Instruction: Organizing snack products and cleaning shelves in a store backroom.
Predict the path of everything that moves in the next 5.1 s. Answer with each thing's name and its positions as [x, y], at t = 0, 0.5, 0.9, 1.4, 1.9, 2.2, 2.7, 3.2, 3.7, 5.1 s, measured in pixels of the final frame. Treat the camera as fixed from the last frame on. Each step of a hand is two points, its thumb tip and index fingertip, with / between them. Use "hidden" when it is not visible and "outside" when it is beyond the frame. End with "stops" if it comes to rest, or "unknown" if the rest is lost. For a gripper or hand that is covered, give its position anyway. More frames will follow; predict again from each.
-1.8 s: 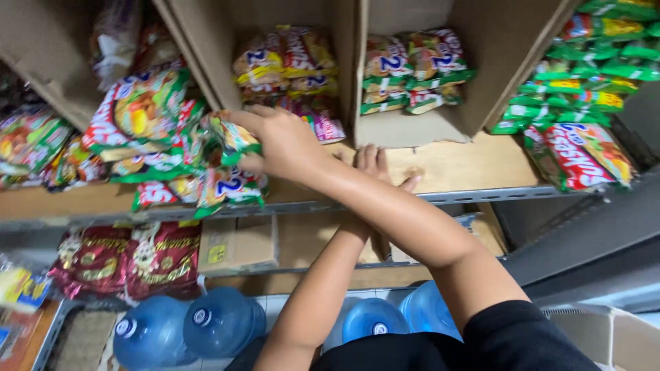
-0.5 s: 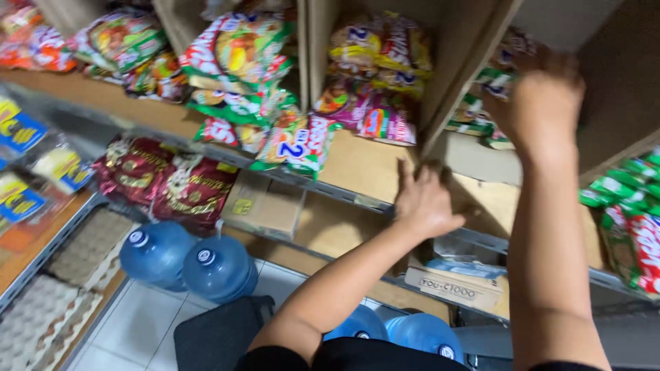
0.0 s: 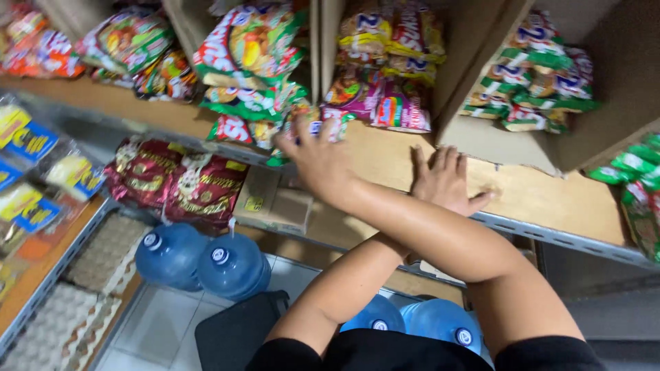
green Sukses noodle packet: [306, 130] [483, 141] [622, 15] [581, 40] [577, 42] [577, 42] [577, 42] hidden hidden hidden
green Sukses noodle packet: [251, 43] [251, 43] [251, 43] [251, 43] [251, 43] [246, 34] [312, 97] outside [541, 6] [541, 6]
green Sukses noodle packet: [247, 100] [247, 100] [247, 100] [247, 100] [247, 100] [247, 100] [247, 100] [247, 100] [247, 100] [630, 13]
left hand: [490, 194]/[457, 153] [482, 198]/[458, 155] [478, 198]/[454, 156] [482, 196]/[454, 154] [487, 192]/[468, 147] [475, 189]/[456, 149] [468, 196]/[444, 156] [467, 194]/[441, 152] [482, 199]/[449, 156] [471, 208]/[443, 160]
right hand: [296, 174]/[281, 133] [446, 199]/[469, 140] [574, 68]/[592, 15] [514, 87]/[550, 23] [368, 117]/[378, 41] [206, 100]/[189, 25] [310, 141]/[310, 64] [500, 29]/outside [514, 47]/outside [593, 72]/[624, 7]

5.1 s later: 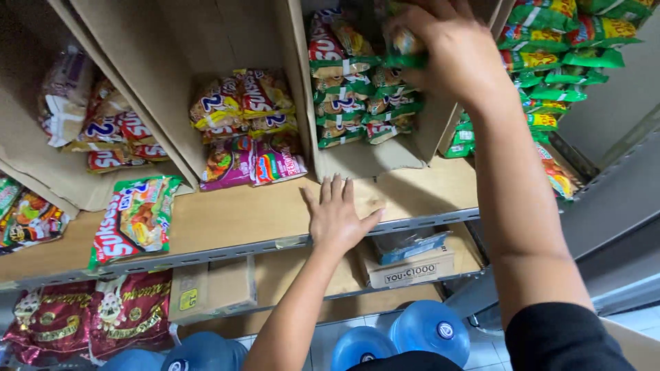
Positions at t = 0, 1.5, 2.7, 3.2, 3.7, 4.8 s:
green Sukses noodle packet: [134, 218] [157, 190] hidden hidden hidden hidden
pink-purple Indomie noodle packet: [276, 159] [276, 159] [276, 159] [276, 159] [277, 150] [260, 81]
left hand: [382, 212]/[345, 178] [398, 207]/[359, 172] [389, 205]/[354, 172] [388, 208]/[360, 175] [233, 198]/[225, 195] [223, 203]/[214, 186]
right hand: [407, 80]/[398, 32] [144, 260]/[112, 218] unknown

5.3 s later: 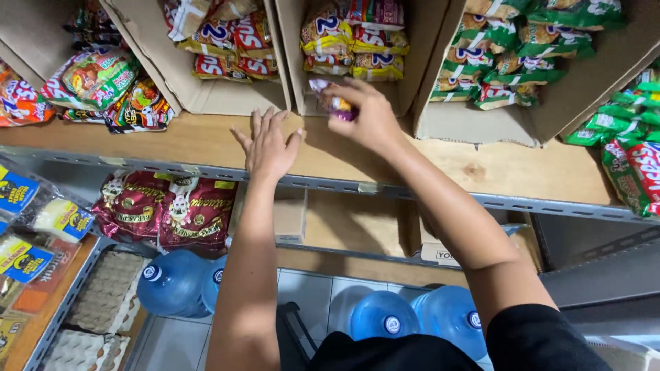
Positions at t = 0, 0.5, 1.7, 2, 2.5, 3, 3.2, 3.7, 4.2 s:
green Sukses noodle packet: [636, 176] [636, 176] [636, 176] [636, 176] [636, 176] [636, 176] [636, 176] [636, 176] [659, 172]
purple noodle packet: [332, 99] [311, 20] hidden hidden [349, 17] stops
red and white checkered cloth: hidden hidden outside outside [565, 167] [414, 165] [361, 164] [356, 275] [382, 132]
left hand: [300, 134]/[284, 114] [292, 138]/[277, 118] [260, 152]/[260, 155] [406, 184]/[407, 173] [411, 238]/[412, 217] [314, 261]/[311, 242] [302, 266]/[297, 245] [320, 259]/[334, 230] [393, 152]/[386, 132]
right hand: [333, 121]/[329, 89] [295, 24]/[298, 7] outside outside [565, 181]/[586, 165] [377, 190]/[413, 163] [322, 198]/[348, 166] [388, 336]/[387, 287] [628, 213]/outside

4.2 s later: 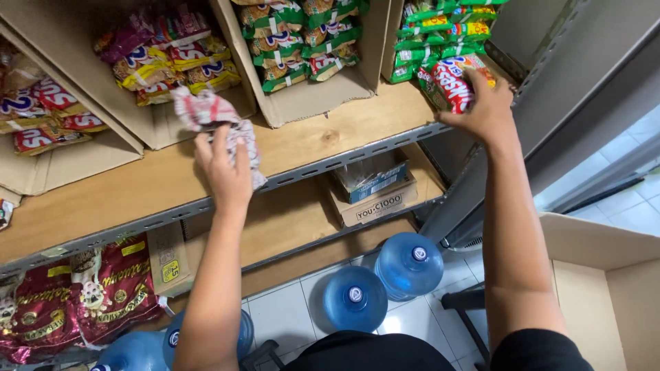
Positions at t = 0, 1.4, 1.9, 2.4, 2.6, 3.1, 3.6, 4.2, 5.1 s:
red and white checkered cloth: [222, 129] [251, 138] [253, 138] [252, 137] [254, 148] [459, 86] [367, 110] [312, 154] [160, 224]
left hand: [240, 142]/[227, 128] [271, 149]/[243, 136] [272, 151]/[244, 137] [258, 146]/[239, 133] [246, 144]/[253, 134] [305, 132]/[286, 109] [265, 118]/[256, 100] [261, 120]/[248, 103] [60, 301]/[67, 277]

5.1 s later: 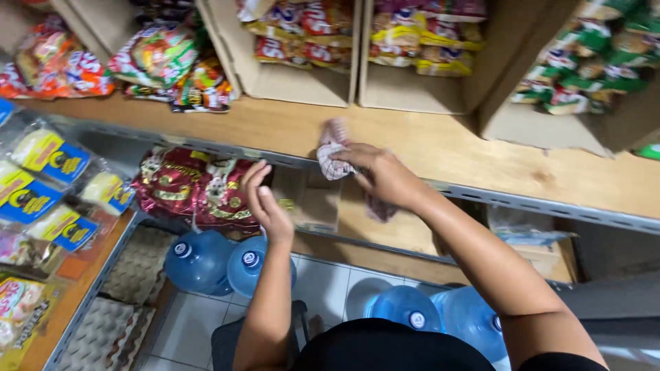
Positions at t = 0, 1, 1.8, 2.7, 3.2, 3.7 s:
green Sukses noodle packet: [155, 56] [155, 56] [155, 56] [155, 56] [168, 86] [166, 84]
red and white checkered cloth: [344, 160] [265, 166] [153, 152] [153, 148] [156, 147] [198, 187]
black spicy noodle packet: [203, 87] [203, 87] [225, 106] [174, 11] outside hidden
left hand: [263, 185]/[270, 167] [269, 178]/[251, 154] [183, 141]/[169, 132] [194, 141]/[178, 135] [193, 141]/[181, 137] [167, 167]/[178, 170]
right hand: [365, 164]/[355, 138] [260, 160]/[252, 139] [226, 151]/[214, 119] [196, 28]/outside [167, 81]/[172, 26] [193, 115]/[165, 73]

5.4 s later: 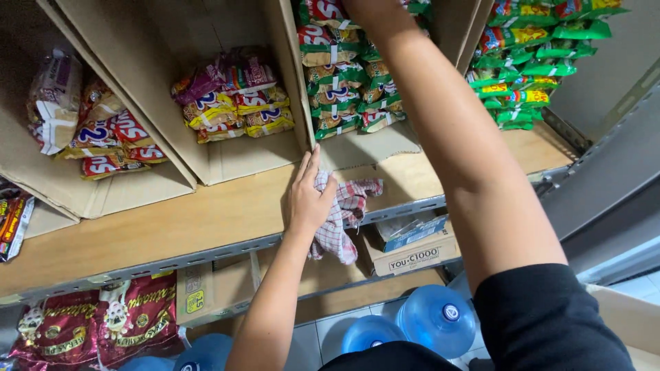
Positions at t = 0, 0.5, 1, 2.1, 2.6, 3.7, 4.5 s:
red and white checkered cloth: [342, 211] [340, 210] [330, 204] [114, 257] [48, 239] [143, 232] [148, 231]
black spicy noodle packet: [12, 225] [12, 225] [12, 225] [24, 224] outside [3, 112] outside
left hand: [333, 176]/[317, 144] [334, 171]/[317, 138] [321, 170]/[313, 155] [54, 251]/outside outside [23, 102]/outside [12, 122]/outside

